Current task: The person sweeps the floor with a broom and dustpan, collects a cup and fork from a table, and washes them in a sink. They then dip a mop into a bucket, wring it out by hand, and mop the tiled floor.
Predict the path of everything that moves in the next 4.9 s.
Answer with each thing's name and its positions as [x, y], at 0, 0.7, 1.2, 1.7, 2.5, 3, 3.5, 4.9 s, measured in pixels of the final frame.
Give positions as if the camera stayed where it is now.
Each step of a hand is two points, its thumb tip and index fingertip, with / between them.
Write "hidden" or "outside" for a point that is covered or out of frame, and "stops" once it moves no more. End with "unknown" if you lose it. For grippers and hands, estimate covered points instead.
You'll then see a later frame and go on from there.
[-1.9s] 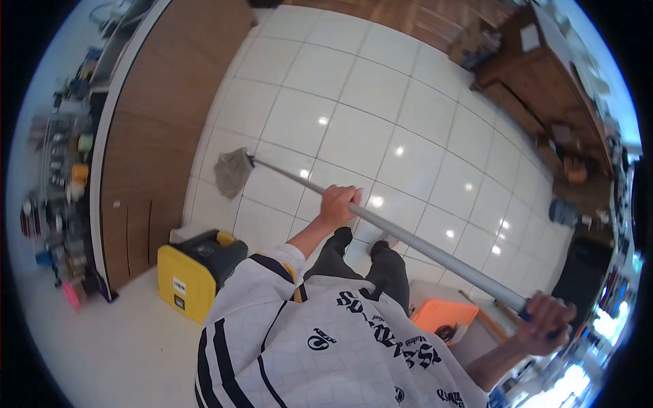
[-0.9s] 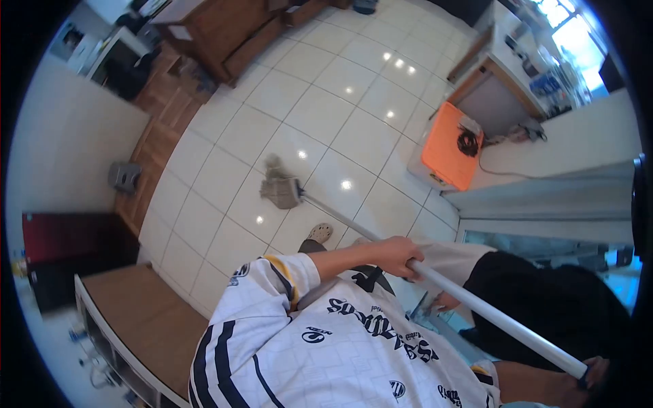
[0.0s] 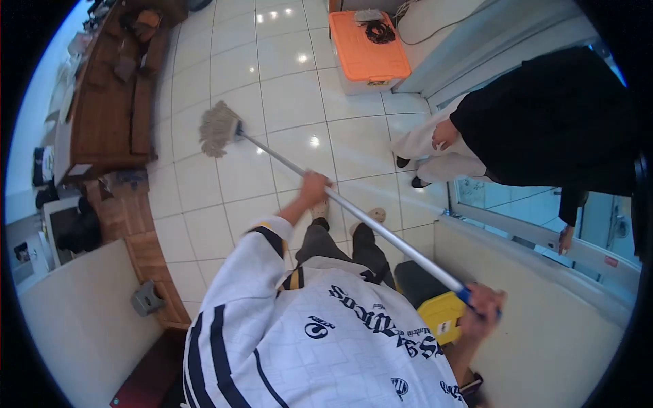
string mop with silver handle: [339, 199] [433, 239] [434, 226] [430, 217] [406, 173] [342, 107] [361, 126] [294, 203]
left hand: [330, 192]/[330, 189] [436, 269]/[433, 265] [417, 224]/[415, 220] unknown
right hand: [492, 310]/[494, 305] [532, 395]/[522, 400] [525, 370]/[516, 375] unknown

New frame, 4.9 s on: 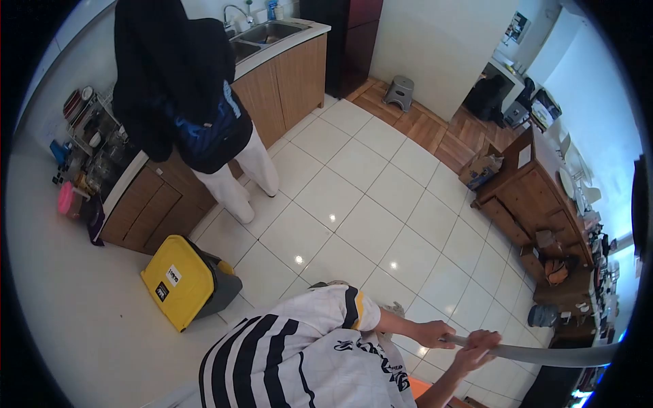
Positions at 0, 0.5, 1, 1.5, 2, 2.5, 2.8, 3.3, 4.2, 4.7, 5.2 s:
string mop with silver handle: [457, 340] [458, 324] [469, 357] [443, 395] [450, 392] [448, 392] [455, 402] outside [421, 403] [414, 403] [419, 398]
left hand: [450, 348]/[442, 342] [486, 370]/[473, 363] outside/[449, 401] outside outside outside outside [422, 405]/[427, 397] [379, 368]/[386, 364] stops
right hand: [496, 336]/[481, 346] outside/[526, 407] unknown

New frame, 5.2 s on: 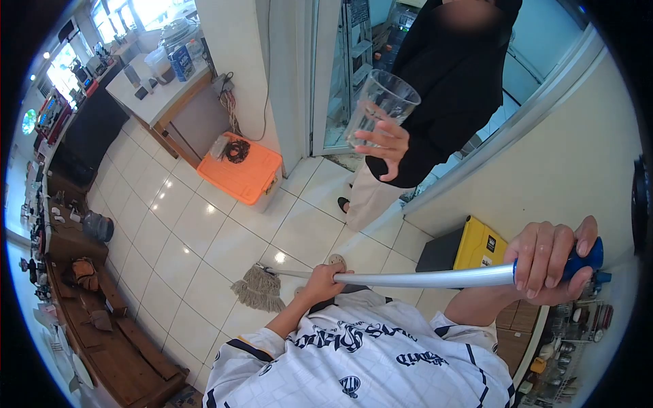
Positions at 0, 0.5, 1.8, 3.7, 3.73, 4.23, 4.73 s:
string mop with silver handle: [354, 278] [348, 278] [352, 283] [426, 261] [423, 262] [415, 272] [450, 295]
left hand: [349, 276]/[341, 277] [344, 277]/[336, 277] [347, 280]/[341, 279] [447, 281]/[441, 279] [445, 281]/[439, 279] [400, 276]/[398, 273] [437, 300]/[433, 297]
right hand: [587, 282]/[582, 250] [588, 277]/[583, 247] [587, 287]/[583, 258] [619, 265]/[614, 258] [617, 264]/[611, 258] [573, 293]/[566, 294] [586, 343]/[587, 345]

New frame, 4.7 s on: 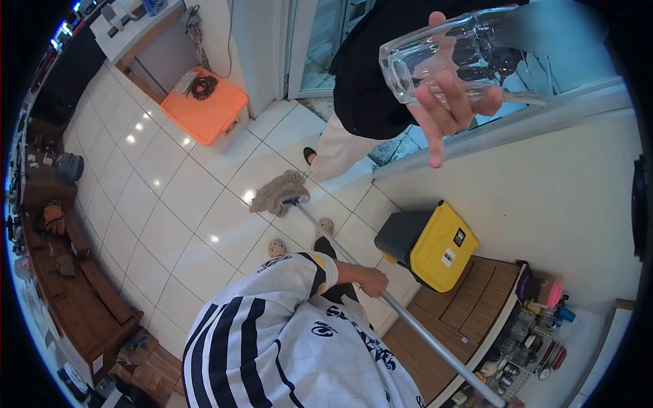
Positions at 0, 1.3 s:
string mop with silver handle: [388, 298] [332, 211]
left hand: [375, 295]/[372, 289] [343, 207]/[334, 209]
right hand: outside [591, 238]/[581, 247]

